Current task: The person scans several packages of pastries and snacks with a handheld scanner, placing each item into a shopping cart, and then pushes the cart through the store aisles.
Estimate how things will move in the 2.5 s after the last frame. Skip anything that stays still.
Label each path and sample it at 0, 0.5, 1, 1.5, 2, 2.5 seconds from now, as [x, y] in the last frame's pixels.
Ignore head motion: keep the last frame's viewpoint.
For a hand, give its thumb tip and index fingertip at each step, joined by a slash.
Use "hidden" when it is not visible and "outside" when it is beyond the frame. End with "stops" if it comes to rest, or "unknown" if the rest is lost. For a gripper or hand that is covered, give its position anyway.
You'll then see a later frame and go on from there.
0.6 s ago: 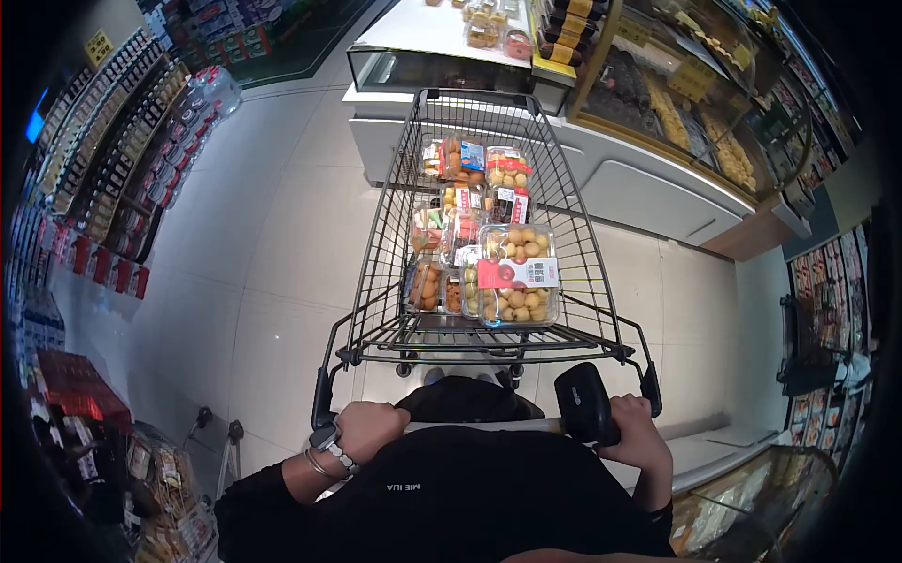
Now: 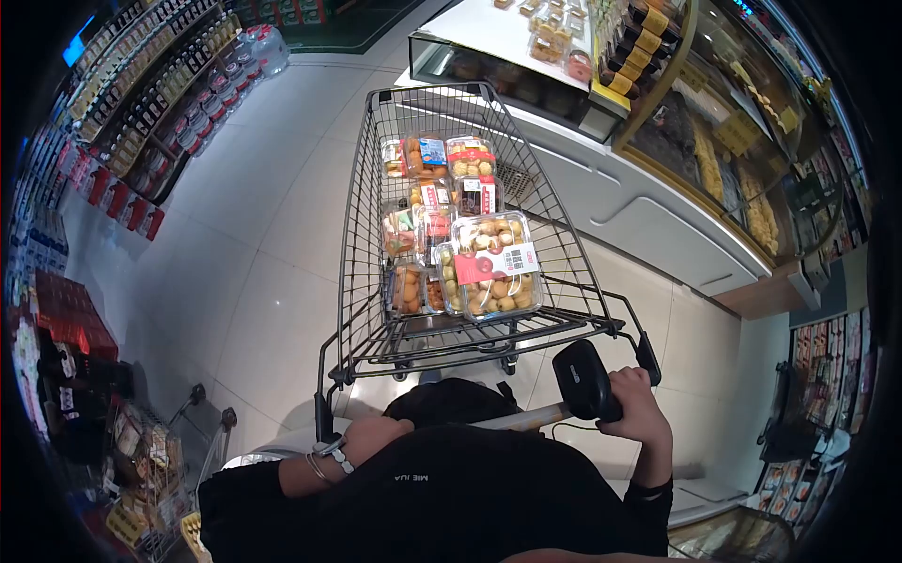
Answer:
black wire shopping cart: [458, 246] [352, 201] [331, 148] [292, 63] [278, 16] outside
black handheld barcode scanner: [584, 380] [501, 304] [459, 215] [322, 107] [280, 41] outside
left hand: [409, 441]/[402, 438] [334, 394]/[329, 391] [315, 324]/[301, 322] [229, 176]/[222, 173] [224, 77]/[222, 75] [260, 16]/[259, 17]
right hand: [602, 428]/[604, 396] [528, 354]/[524, 320] [497, 246]/[484, 222] [349, 115]/[341, 102] [287, 49]/[291, 38] outside

